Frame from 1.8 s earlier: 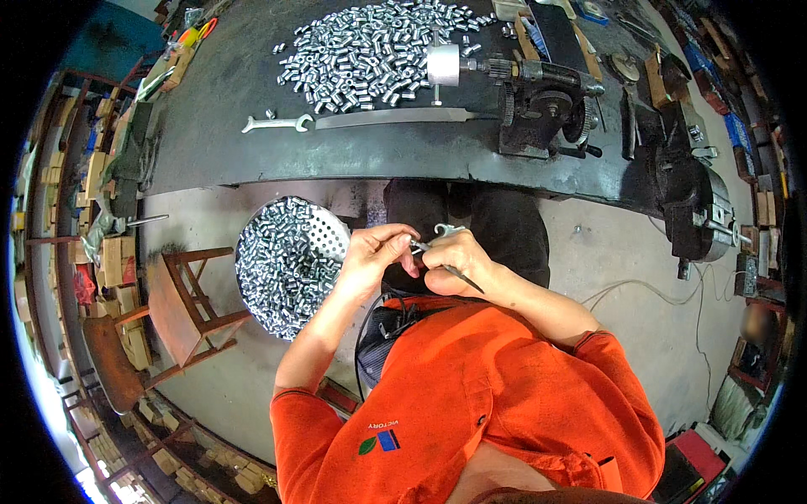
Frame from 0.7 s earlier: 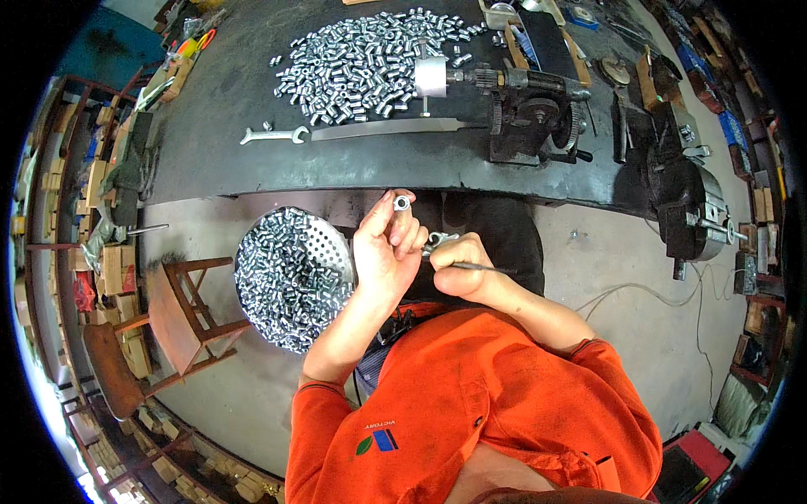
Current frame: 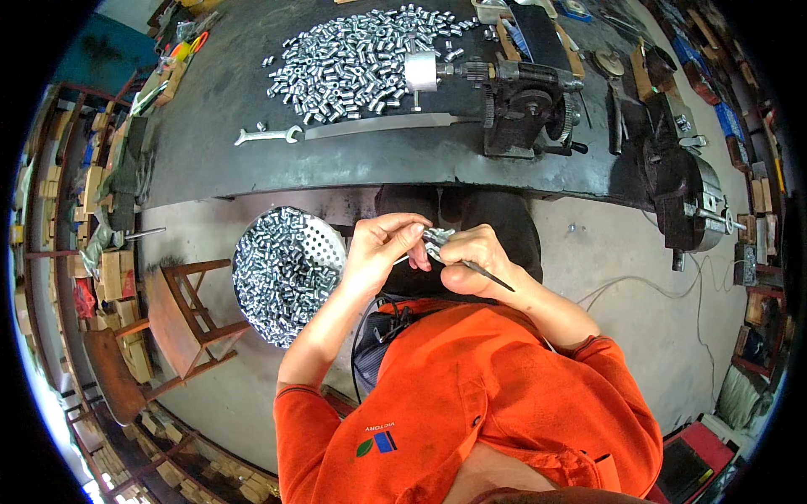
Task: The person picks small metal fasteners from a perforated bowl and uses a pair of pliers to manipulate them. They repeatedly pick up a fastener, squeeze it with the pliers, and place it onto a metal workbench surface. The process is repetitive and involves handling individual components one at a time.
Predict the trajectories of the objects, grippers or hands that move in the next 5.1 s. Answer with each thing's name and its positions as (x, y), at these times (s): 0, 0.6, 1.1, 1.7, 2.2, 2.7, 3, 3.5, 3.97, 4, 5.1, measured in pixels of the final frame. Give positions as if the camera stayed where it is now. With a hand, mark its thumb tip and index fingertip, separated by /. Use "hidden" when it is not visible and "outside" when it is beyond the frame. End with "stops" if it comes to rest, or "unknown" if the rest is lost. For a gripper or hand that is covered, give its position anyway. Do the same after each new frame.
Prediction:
thin metal hand file: (468, 263) (496, 248) (564, 270) (596, 282) (597, 282) (598, 281) (598, 281) (583, 276) (531, 266) (527, 267) (482, 274)
small steel thread gauge: (436, 251) (452, 246) (545, 247) (594, 263) (596, 264) (597, 263) (596, 263) (579, 257) (520, 249) (515, 250) (462, 259)
small silver fastener: (425, 232) (453, 231) (635, 151) (667, 117) (672, 118) (675, 119) (677, 122) (708, 134) hidden hidden hidden
left hand: (417, 226)/(429, 227) (440, 219)/(446, 224) (618, 156)/(617, 146) (661, 122)/(655, 111) (664, 125)/(662, 106) (666, 125)/(667, 108) (671, 126)/(676, 109) (662, 138)/(670, 115) (284, 237)/(278, 217) (287, 249)/(282, 232) (309, 243)/(308, 242)
right hand: (446, 273)/(465, 265) (468, 266)/(484, 267) (550, 278)/(558, 291) (597, 287)/(595, 301) (600, 284)/(596, 300) (601, 285)/(600, 300) (602, 283)/(599, 300) (579, 285)/(587, 295) (530, 268)/(551, 279) (525, 271)/(546, 280) (478, 285)/(490, 294)

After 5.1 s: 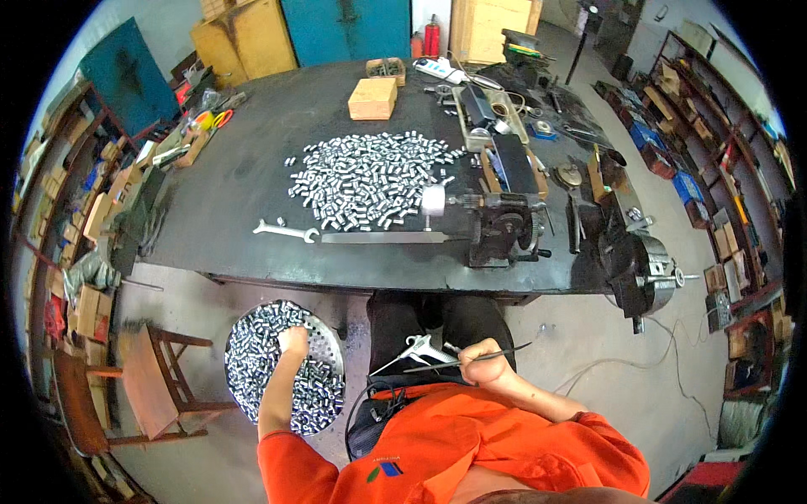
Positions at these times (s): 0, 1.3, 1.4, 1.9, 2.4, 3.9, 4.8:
thin metal hand file: (470, 360) (430, 357) (432, 353) (450, 353) (440, 353) (451, 355) (442, 361)
small steel thread gauge: (453, 349) (405, 345) (406, 344) (434, 342) (410, 338) (437, 342) (414, 347)
small silver fastener: hidden (394, 341) (394, 343) (372, 341) (387, 342) hidden hidden
left hand: (302, 338)/(300, 337) (399, 348)/(401, 338) (400, 349)/(402, 338) (372, 344)/(373, 336) (389, 350)/(390, 337) (287, 354)/(282, 351) (372, 337)/(383, 338)
right hand: (467, 369)/(478, 376) (419, 368)/(432, 358) (422, 366)/(437, 356) (451, 372)/(467, 359) (425, 365)/(442, 355) (448, 369)/(463, 361) (427, 373)/(443, 364)

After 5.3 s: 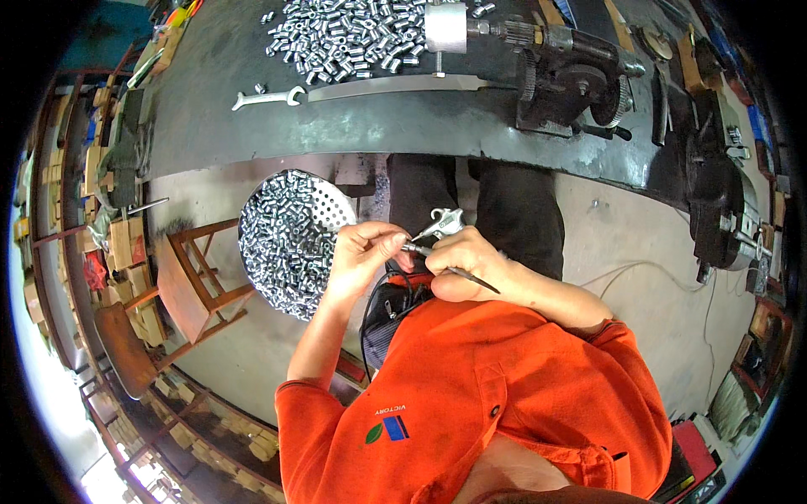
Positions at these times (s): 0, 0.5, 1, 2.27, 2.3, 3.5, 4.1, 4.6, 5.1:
thin metal hand file: (454, 270) (454, 260) (462, 257) (501, 243) (498, 246) (477, 262) (459, 268) (461, 267) (491, 259)
small steel thread gauge: (419, 249) (422, 243) (427, 238) (484, 220) (479, 222) (458, 240) (421, 244) (423, 246) (463, 236)
small silver fastener: (405, 244) (406, 238) (406, 229) (378, 91) (367, 70) hidden hidden hidden hidden
small silver fastener: hidden hidden hidden hidden hidden hidden (395, 234) (409, 241) (378, 217)
left hand: (400, 238)/(407, 239) (413, 248)/(415, 232) (415, 236)/(417, 225) (385, 101)/(374, 91) (377, 82)/(365, 69) (308, 211)/(302, 208) (392, 245)/(398, 226) (414, 251)/(415, 237) (384, 222)/(384, 208)
right hand: (437, 287)/(456, 273) (435, 278)/(454, 269) (444, 275)/(466, 264) (483, 265)/(515, 257) (479, 267)/(512, 259) (466, 281)/(490, 272) (439, 279)/(458, 269) (440, 279)/(456, 273) (471, 282)/(501, 267)

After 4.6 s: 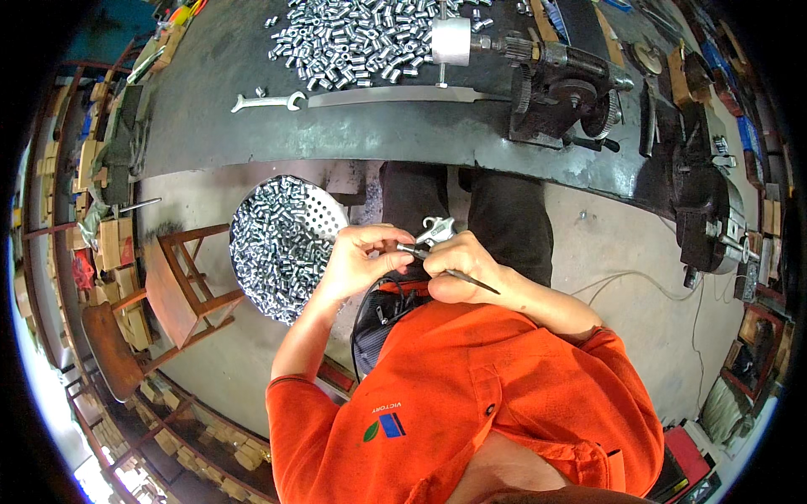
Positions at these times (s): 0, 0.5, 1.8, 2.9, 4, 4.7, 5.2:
thin metal hand file: (454, 272) (485, 263) (483, 259) (471, 266) (445, 277) (478, 273) (466, 275)
small steel thread gauge: (417, 252) (458, 241) (465, 240) (450, 246) (415, 256) (456, 249) (431, 250)
small silver fastener: (403, 247) (373, 223) hidden hidden hidden hidden hidden
small silver fastener: hidden hidden hidden hidden (402, 251) (382, 230) (392, 236)
left hand: (408, 257)/(409, 243) (378, 228)/(379, 214) (347, 29)/(339, 10) (305, 227)/(299, 224) (395, 247)/(405, 246) (383, 237)/(384, 225) (389, 242)/(394, 228)
right hand: (433, 284)/(449, 278) (465, 286)/(494, 271) (466, 283)/(495, 273) (457, 282)/(483, 276) (432, 291)/(449, 280) (463, 292)/(490, 281) (445, 290)/(471, 277)

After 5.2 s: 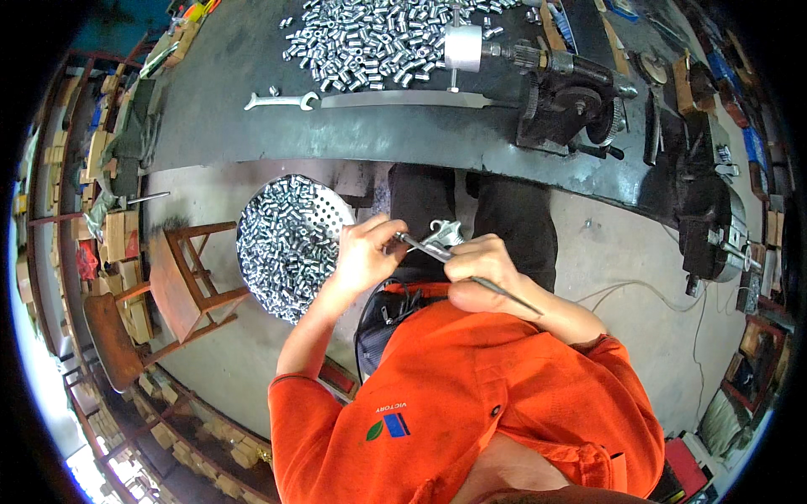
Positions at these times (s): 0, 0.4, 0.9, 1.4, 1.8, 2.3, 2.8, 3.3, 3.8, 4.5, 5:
thin metal hand file: (472, 276) (486, 261) (484, 273) (473, 274) (472, 274) (455, 269) (454, 274) (476, 265) (460, 266) (474, 268) (466, 271)
small steel thread gauge: (438, 251) (466, 243) (465, 250) (457, 246) (457, 248) (422, 246) (425, 251) (446, 243) (428, 242) (456, 244) (448, 251)
small silver fastener: (400, 237) (398, 205) hidden hidden hidden hidden hidden hidden hidden hidden hidden
small silver fastener: hidden hidden hidden hidden (328, 233) (399, 236) (415, 247) (383, 221) (389, 227) hidden hidden
left hand: (396, 243)/(402, 229) (401, 210)/(403, 197) (333, 75)/(328, 57) (322, 230)/(317, 233) (330, 225)/(329, 224) (395, 247)/(394, 230) (410, 248)/(415, 246) (389, 230)/(389, 216) (391, 237)/(393, 221) (353, 42)/(346, 22) (312, 221)/(308, 223)
right hand: (450, 290)/(476, 278) (468, 282)/(497, 270) (470, 290)/(497, 281) (465, 291)/(488, 283) (463, 290)/(484, 283) (440, 280)/(457, 272) (441, 285)/(450, 278) (454, 280)/(482, 271) (438, 282)/(466, 269) (460, 285)/(488, 277) (455, 291)/(480, 279)

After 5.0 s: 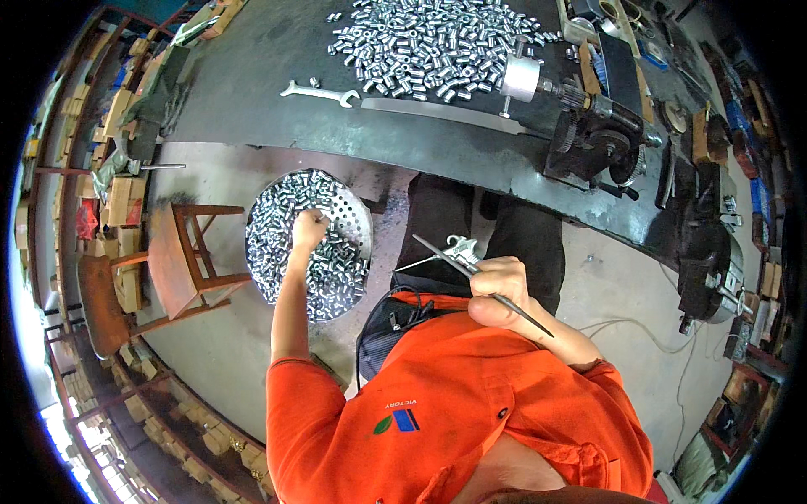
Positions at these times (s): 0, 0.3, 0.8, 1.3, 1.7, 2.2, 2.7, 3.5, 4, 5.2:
thin metal hand file: (484, 286) (484, 288) (478, 291) (473, 286) (468, 286) (500, 295) (484, 282) (507, 281) (496, 282) (494, 286)
small steel thread gauge: (469, 265) (469, 261) (447, 261) (444, 259) (443, 259) (480, 269) (454, 252) (495, 261) (480, 260) (478, 263)
small silver fastener: hidden hidden (417, 249) (420, 247) (431, 251) (409, 231) (427, 239) hidden hidden hidden
left hand: (327, 218)/(323, 218) (337, 226)/(331, 224) (406, 237)/(423, 247) (409, 230)/(428, 250) (435, 261)/(439, 248) (407, 238)/(412, 226) (425, 246)/(432, 234) (368, 100)/(363, 82) (322, 230)/(318, 222) (335, 228)/(332, 226)
right hand: (471, 303)/(496, 295) (468, 300)/(493, 297) (458, 295)/(478, 290) (454, 298)/(467, 291) (450, 296)/(467, 289) (483, 309)/(511, 300) (463, 289)/(486, 282) (494, 298)/(517, 293) (485, 297)/(506, 292) (479, 297)/(501, 294)

